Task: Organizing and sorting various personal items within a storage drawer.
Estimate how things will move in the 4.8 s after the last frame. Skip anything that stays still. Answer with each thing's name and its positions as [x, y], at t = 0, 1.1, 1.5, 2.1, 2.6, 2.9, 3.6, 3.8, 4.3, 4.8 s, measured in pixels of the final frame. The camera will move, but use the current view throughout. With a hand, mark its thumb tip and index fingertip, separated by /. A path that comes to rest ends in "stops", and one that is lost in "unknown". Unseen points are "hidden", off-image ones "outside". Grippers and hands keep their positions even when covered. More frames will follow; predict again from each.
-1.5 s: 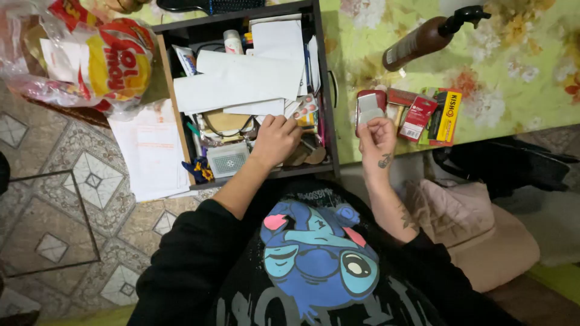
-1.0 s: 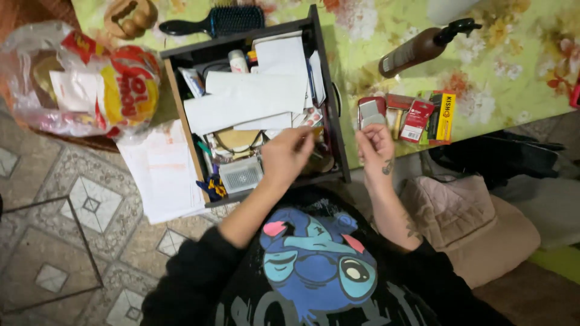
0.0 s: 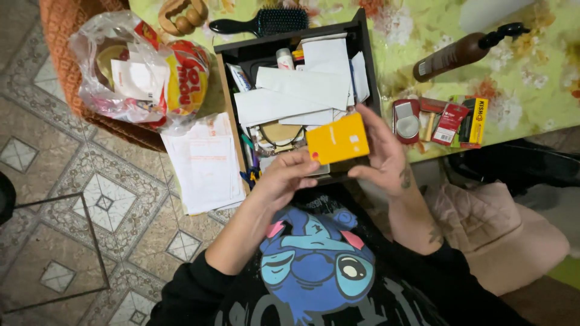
yellow bank card: [337, 140] [354, 161] [354, 166] [350, 154] [300, 150] [203, 149] [213, 147] stops
deck of playing cards: [317, 169] [317, 169] [317, 169] [317, 169] [317, 169] [317, 169] [305, 159] [302, 159] [298, 161] [305, 158]
left hand: [313, 161]/[311, 164] [342, 195]/[327, 145] [342, 191]/[324, 151] [335, 184]/[323, 167] [290, 169]/[286, 166] [206, 162]/[205, 159] [282, 169]/[274, 153] [283, 173]/[273, 152] [282, 174]/[275, 159] [285, 177]/[279, 151]
right hand: [348, 173]/[361, 109] [372, 183]/[360, 132] [375, 186]/[355, 137] [366, 182]/[358, 129] [347, 158]/[331, 131] [384, 125]/[368, 117] [330, 151]/[331, 139] [323, 166]/[314, 149] [314, 166]/[312, 143] [333, 152]/[329, 148]

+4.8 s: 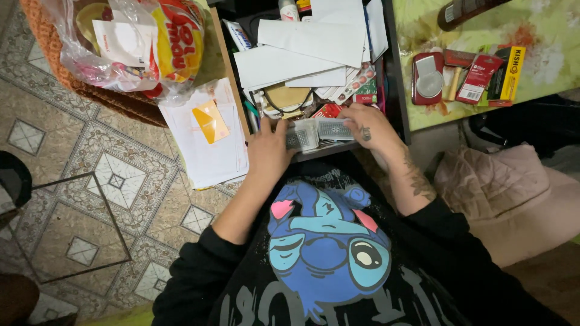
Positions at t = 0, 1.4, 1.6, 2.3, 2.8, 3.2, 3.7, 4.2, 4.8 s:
deck of playing cards: [315, 133] [284, 134] [282, 135] [295, 136] [295, 124] [298, 129] [301, 140] [280, 143] [227, 139]
left hand: [294, 152]/[287, 124] [262, 131]/[285, 85] [271, 135]/[291, 95] [281, 119]/[305, 114] [293, 136]/[299, 116] [300, 135]/[304, 114] [309, 145]/[323, 137] [303, 160]/[302, 139] [235, 149]/[210, 133]
right hand: [347, 124]/[342, 119] [319, 140]/[318, 125] [287, 174]/[284, 144] [305, 164]/[318, 99] [353, 111]/[357, 103] [301, 173]/[308, 145] [311, 188]/[304, 106] [292, 178]/[258, 142] [359, 78]/[372, 42]

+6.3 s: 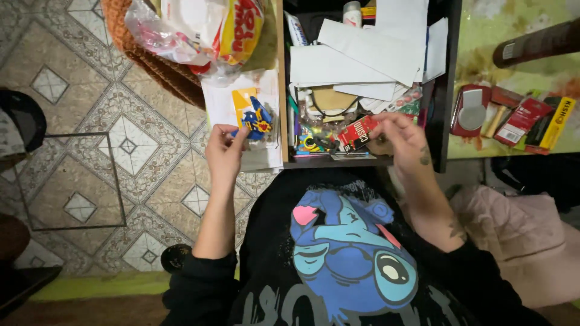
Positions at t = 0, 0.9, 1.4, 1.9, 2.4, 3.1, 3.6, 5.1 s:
red Casino card box: [356, 133] [366, 122] [364, 120] [397, 131] [398, 120] [338, 84] [374, 123] [465, 132]
small brown plush toy: [381, 145] [381, 145] [381, 145] [395, 126] [412, 103] [422, 103] hidden hidden
left hand: [245, 129]/[238, 131] [352, 127]/[348, 128] [345, 127]/[343, 122] [372, 151]/[386, 111] [372, 131]/[357, 82] [317, 104]/[318, 87] [340, 122]/[334, 121] [416, 122]/[411, 99]
right hand: [385, 124]/[376, 119] [411, 137]/[413, 133] [413, 137]/[414, 136] [389, 142]/[393, 129] [405, 137]/[410, 115] [422, 123]/[417, 114] [404, 126]/[405, 100] [448, 144]/[459, 136]

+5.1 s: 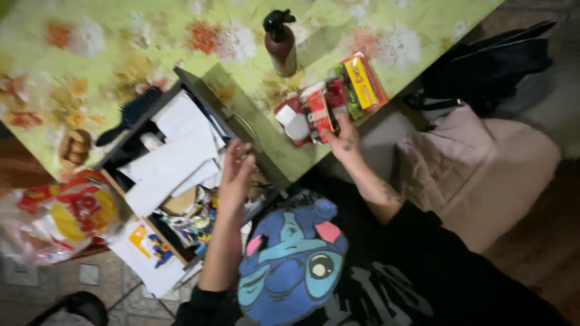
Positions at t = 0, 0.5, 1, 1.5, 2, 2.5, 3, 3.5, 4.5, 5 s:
red Casino card box: [320, 114] [325, 101] [303, 106] stops
small brown plush toy: hidden [255, 179] [240, 177] [251, 130] [252, 112] stops
pink-handled foot file: [231, 172] [231, 172] [231, 172] [231, 172] [231, 172] [231, 172] [231, 172] [231, 172] [249, 170] [214, 167]
left hand: [251, 158]/[240, 141] [220, 170]/[211, 163] [237, 185]/[232, 184] [235, 162]/[236, 149] [190, 200]/[179, 192] [221, 203]/[212, 195] [236, 188]/[239, 181] [271, 166]/[266, 168] [269, 160]/[267, 164] [252, 200]/[239, 198]
right hand: [319, 131]/[325, 116] [326, 120]/[339, 99] [273, 162]/[271, 147] [271, 162]/[266, 140] [297, 113]/[296, 104] [275, 146]/[273, 139] [269, 144]/[267, 140] [283, 150]/[283, 147] [286, 144]/[284, 140] [265, 182]/[258, 176]

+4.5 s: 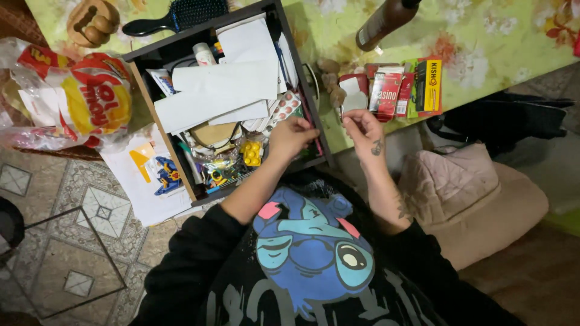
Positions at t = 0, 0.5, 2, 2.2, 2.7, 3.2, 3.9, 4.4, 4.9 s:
pink-handled foot file: [311, 127] [302, 102] [230, 192] [290, 139] [244, 148] [320, 90] [297, 85] [275, 88] [275, 88]
blister pack of pink pills: [285, 108] [285, 108] [285, 108] [285, 108] [285, 108] [285, 108] [261, 106] [256, 115] [334, 91]
left hand: [316, 130]/[310, 134] [298, 157]/[287, 150] [333, 97]/[333, 94] [327, 83]/[324, 84] [314, 73]/[311, 68] [237, 100]/[228, 100] [249, 127]/[252, 117] [242, 143]/[243, 138] [264, 152]/[260, 139]
right hand: [346, 120]/[345, 116] [318, 145]/[310, 138] [317, 188]/[296, 170] [347, 164]/[338, 141] [316, 164]/[303, 142] [340, 111]/[337, 99] [321, 128]/[331, 104] [293, 149]/[287, 144] [336, 100]/[341, 87]

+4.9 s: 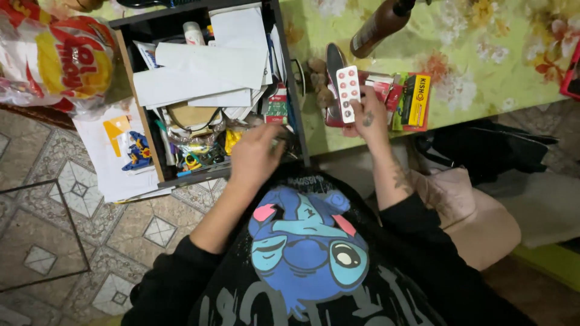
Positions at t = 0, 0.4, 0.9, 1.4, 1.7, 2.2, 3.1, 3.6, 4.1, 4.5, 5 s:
blister pack of pink pills: [349, 93] [334, 93] [335, 89] [337, 80] [341, 79] [342, 91] stops
thin brown strap with buckle: hidden hidden hidden hidden [258, 101] [226, 103] [258, 124] [260, 115] [287, 89] [215, 133] [230, 181]
left hand: [281, 143]/[280, 130] [250, 151]/[250, 136] [257, 136]/[263, 128] [255, 128]/[257, 121] [253, 127]/[255, 123] [231, 115]/[218, 107] [251, 122]/[250, 102] [251, 111]/[259, 110] [130, 180]/[128, 177] [81, 285]/[42, 305] [183, 140]/[181, 112]
right hand: [351, 102]/[356, 90] [341, 111]/[346, 92] [337, 119]/[346, 104] [317, 118]/[318, 85] [319, 115]/[326, 88] [301, 123]/[304, 109] [285, 160]/[278, 156] [289, 147]/[292, 142] [290, 131]/[296, 124] [250, 165]/[248, 165] [258, 172]/[259, 170]

